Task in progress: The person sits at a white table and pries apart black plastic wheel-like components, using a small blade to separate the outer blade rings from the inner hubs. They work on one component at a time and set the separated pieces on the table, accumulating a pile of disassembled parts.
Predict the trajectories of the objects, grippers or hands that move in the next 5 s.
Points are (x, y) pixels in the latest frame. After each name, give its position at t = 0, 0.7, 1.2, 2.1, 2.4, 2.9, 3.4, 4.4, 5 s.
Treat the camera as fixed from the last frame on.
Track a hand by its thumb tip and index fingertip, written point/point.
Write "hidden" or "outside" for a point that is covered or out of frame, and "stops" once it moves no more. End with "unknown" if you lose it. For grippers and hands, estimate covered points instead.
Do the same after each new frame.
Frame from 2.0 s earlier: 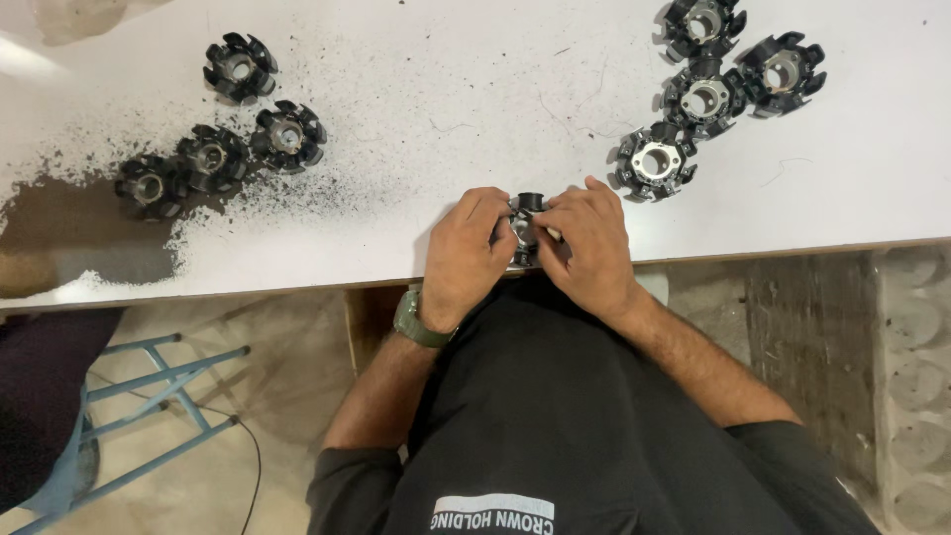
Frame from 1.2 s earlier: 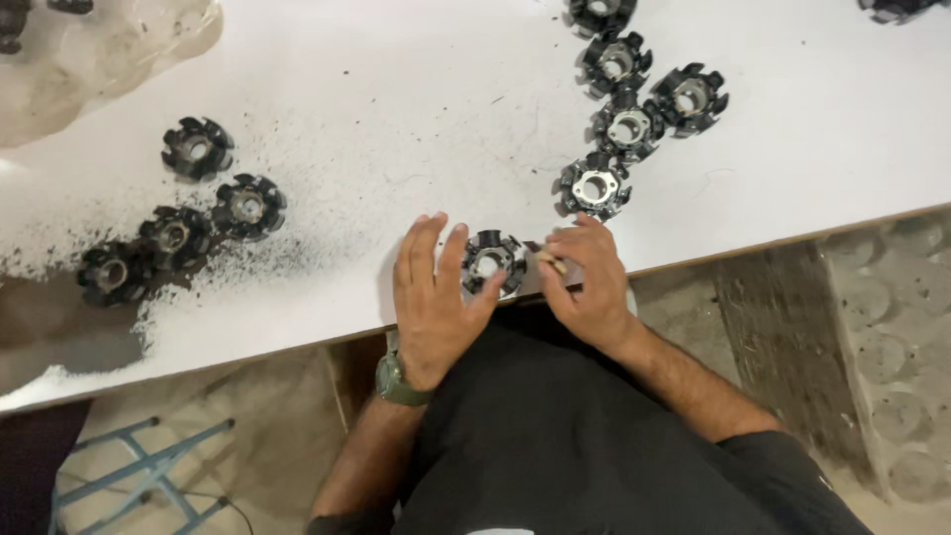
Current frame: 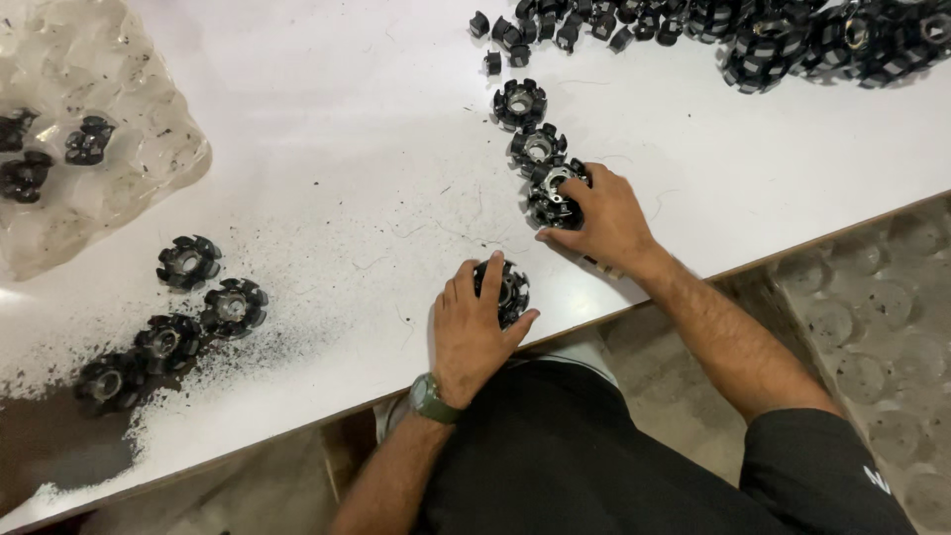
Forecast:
black wheel with metal hub: (496, 290) (473, 221) (613, 83) hidden hidden hidden hidden hidden hidden
black wheel with metal hub: (501, 297) (476, 228) (613, 91) hidden hidden hidden hidden hidden hidden
black wheel with metal hub: (554, 202) (586, 149) (750, 147) hidden hidden hidden hidden hidden hidden
black wheel with metal hub: (562, 187) (595, 143) (761, 146) hidden hidden hidden hidden hidden hidden
black wheel with metal hub: (536, 149) (578, 158) (737, 158) hidden hidden hidden hidden hidden hidden
black wheel with metal hub: (519, 103) (519, 103) (609, 106) hidden hidden hidden hidden hidden hidden
black wheel with metal hub: (235, 308) (235, 308) (235, 308) (235, 308) (235, 308) (235, 308) (235, 308) (235, 308) (443, 301)
black wheel with metal hub: (110, 383) (110, 383) (110, 383) (110, 383) (110, 383) (110, 383) (110, 383) (117, 357) (267, 290)
small blade with taped grip: (599, 265) (599, 265) (599, 265) (548, 280) (635, 206) (497, 147) (374, 375) (513, 260) (534, 260)
left hand: (532, 317)/(497, 253) (507, 257)/(473, 175) (657, 107)/(639, 12) (542, 304)/(537, 257) (513, 160)/(493, 114) (483, 250)/(487, 205) (248, 403)/(203, 374) (147, 304)/(92, 303) (472, 326)/(439, 243)
right hand: (546, 239)/(564, 194) (567, 176)/(594, 140) (713, 161)/(765, 136) (558, 287)/(560, 265) (638, 210)/(650, 204) (489, 140)/(496, 118) (385, 382)/(389, 373) (519, 267)/(522, 265) (537, 269)/(547, 251)

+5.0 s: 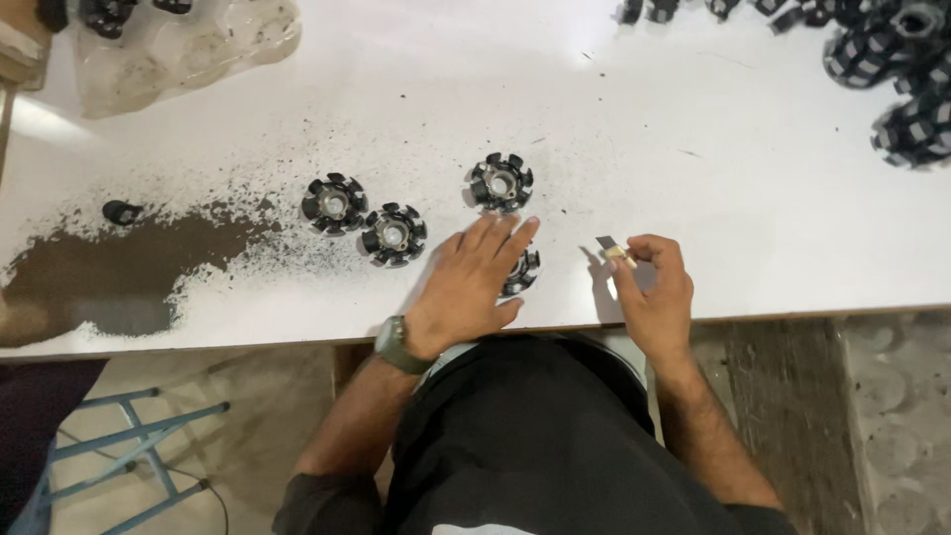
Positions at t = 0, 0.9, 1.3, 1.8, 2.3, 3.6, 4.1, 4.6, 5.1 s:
black wheel with metal hub: (508, 266) (526, 295) (527, 300) (528, 302) (528, 301) (530, 303) (531, 305) (531, 306) (633, 232)
small blade with taped grip: (615, 251) (567, 303) (566, 315) (561, 312) (564, 312) (568, 302) (561, 307) (549, 305) (654, 227)
left hand: (533, 299)/(529, 206) (533, 301)/(528, 285) (530, 303)/(528, 290) (539, 311)/(538, 299) (533, 304)/(527, 298) (527, 292)/(529, 279) (519, 296)/(517, 284) (516, 306)/(514, 295) (550, 195)/(490, 150)
right hand: (614, 261)/(631, 245) (559, 305)/(565, 292) (556, 315)/(563, 305) (553, 314)/(557, 303) (554, 313)/(560, 303) (556, 303)/(563, 293) (551, 312)/(554, 298) (546, 310)/(546, 299) (646, 228)/(653, 226)

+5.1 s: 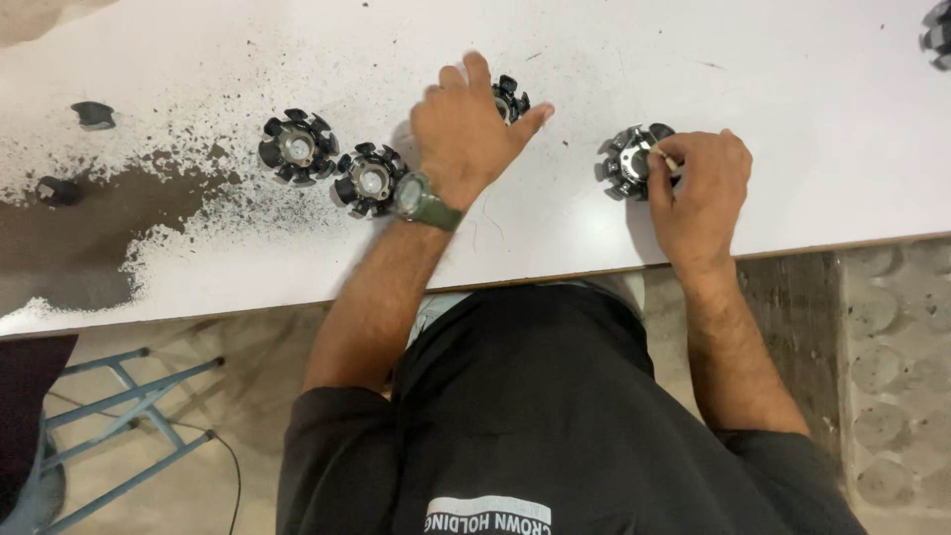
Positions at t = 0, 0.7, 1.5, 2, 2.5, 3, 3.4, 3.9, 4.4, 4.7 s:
black wheel with metal hub: (495, 107) (510, 235) (511, 242) (510, 241) (511, 242) (511, 240) (512, 239) (512, 243) stops
black wheel with metal hub: (639, 162) (675, 146) stops
small blade with taped grip: (663, 156) (612, 210) (551, 256) (551, 257) (549, 255) (551, 256) (547, 252) (560, 239) (553, 231) (546, 250)
left hand: (544, 121)/(472, 68) (518, 265)/(508, 222) (516, 244)/(511, 232) (513, 252)/(511, 239) (524, 250)/(518, 240) (516, 244)/(507, 242) (516, 241)/(507, 238) (505, 229)/(506, 212) (509, 242)/(510, 228) (502, 233)/(500, 221)
right hand: (653, 157)/(662, 155) (611, 218)/(626, 205) (543, 254)/(547, 241) (541, 257)/(543, 242) (539, 253)/(541, 240) (540, 257)/(541, 244) (540, 251)/(540, 240) (548, 239)/(553, 229) (543, 234)/(546, 222) (535, 253)/(538, 240)

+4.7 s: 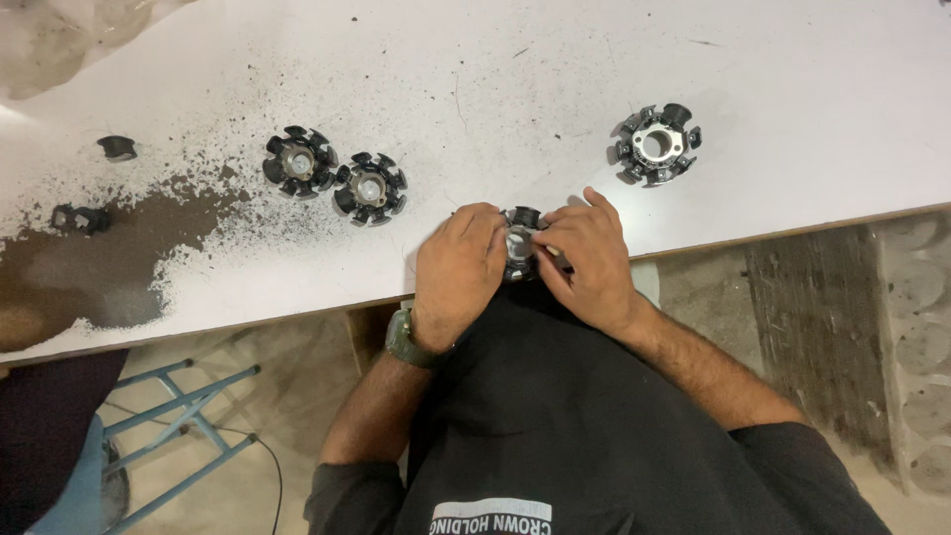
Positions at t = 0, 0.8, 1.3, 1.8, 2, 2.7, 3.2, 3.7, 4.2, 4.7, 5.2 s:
black wheel with metal hub: (516, 244) (514, 243) (508, 244) (588, 190) (604, 176) (611, 150) stops
black wheel with metal hub: (370, 189) (370, 189) (370, 189) (370, 182) (390, 187) (486, 249) (492, 252) (494, 252) stops
small blade with taped grip: (547, 247) (545, 247) (534, 242) (617, 184) (635, 169) (566, 216) (535, 256) (536, 259) (535, 260) (540, 264) (526, 255)
left hand: (502, 232)/(498, 221) (502, 238)/(498, 228) (502, 244)/(498, 230) (409, 199)/(336, 181) (433, 215)/(364, 142) (500, 266)/(495, 236) (499, 254)/(489, 244) (495, 258)/(493, 246) (506, 256)/(501, 248) stops
right hand: (537, 250)/(537, 237) (537, 249)/(536, 239) (532, 248)/(529, 238) (606, 183)/(609, 176) (623, 167)/(628, 159) (573, 224)/(579, 210) (526, 261)/(522, 246) (529, 263)/(523, 245) stops

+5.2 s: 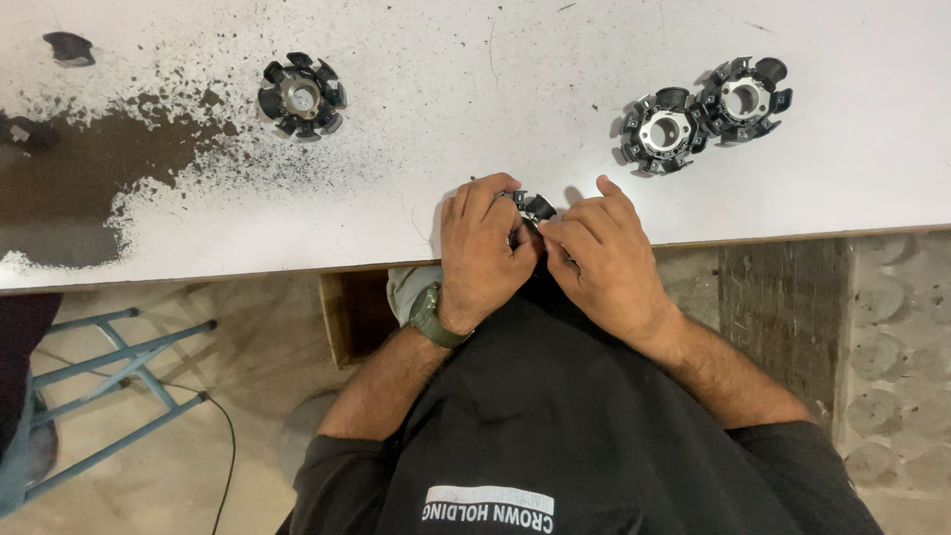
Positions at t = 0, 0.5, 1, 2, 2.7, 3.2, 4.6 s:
black wheel with metal hub: (519, 226) (517, 225) (520, 223) (525, 223) (525, 219) (620, 166) (651, 129)
black wheel with metal hub: (302, 97) (302, 97) (302, 97) (302, 97) (302, 97) (328, 108) (504, 214)
small blade with taped grip: (547, 232) (568, 226) (567, 213) (553, 230) (542, 220) (641, 166) (549, 199)
left hand: (523, 228)/(516, 223) (521, 223)/(507, 206) (512, 209)/(510, 191) (510, 216)/(509, 203) (504, 218)/(502, 212) (367, 123)/(294, 41) (497, 217)/(499, 198)
right hand: (550, 243)/(545, 228) (556, 225)/(559, 212) (553, 217)/(556, 204) (544, 231)/(546, 220) (542, 226)/(543, 216) (628, 166)/(638, 156) (537, 201)/(546, 185)

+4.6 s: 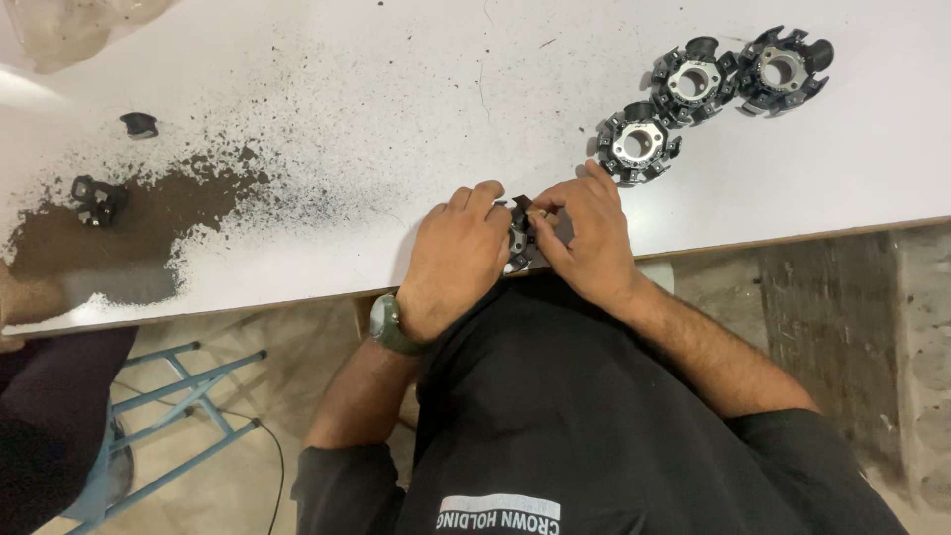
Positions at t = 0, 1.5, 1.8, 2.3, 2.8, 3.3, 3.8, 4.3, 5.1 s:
small blade with taped grip: (547, 217) (542, 242) (544, 244) (539, 246) (546, 246) (542, 247) (552, 246) (546, 249) (528, 240)
left hand: (500, 238)/(500, 220) (509, 242)/(501, 240) (508, 240)/(501, 236) (516, 243)/(511, 237) (509, 241)/(499, 241) stops
right hand: (537, 220)/(543, 205) (533, 246)/(535, 231) (536, 247)/(536, 232) (531, 244)/(533, 233) (538, 247)/(540, 234) (534, 249)/(534, 234) (543, 245)/(545, 234) (537, 251)/(539, 237) (532, 246)/(528, 235)

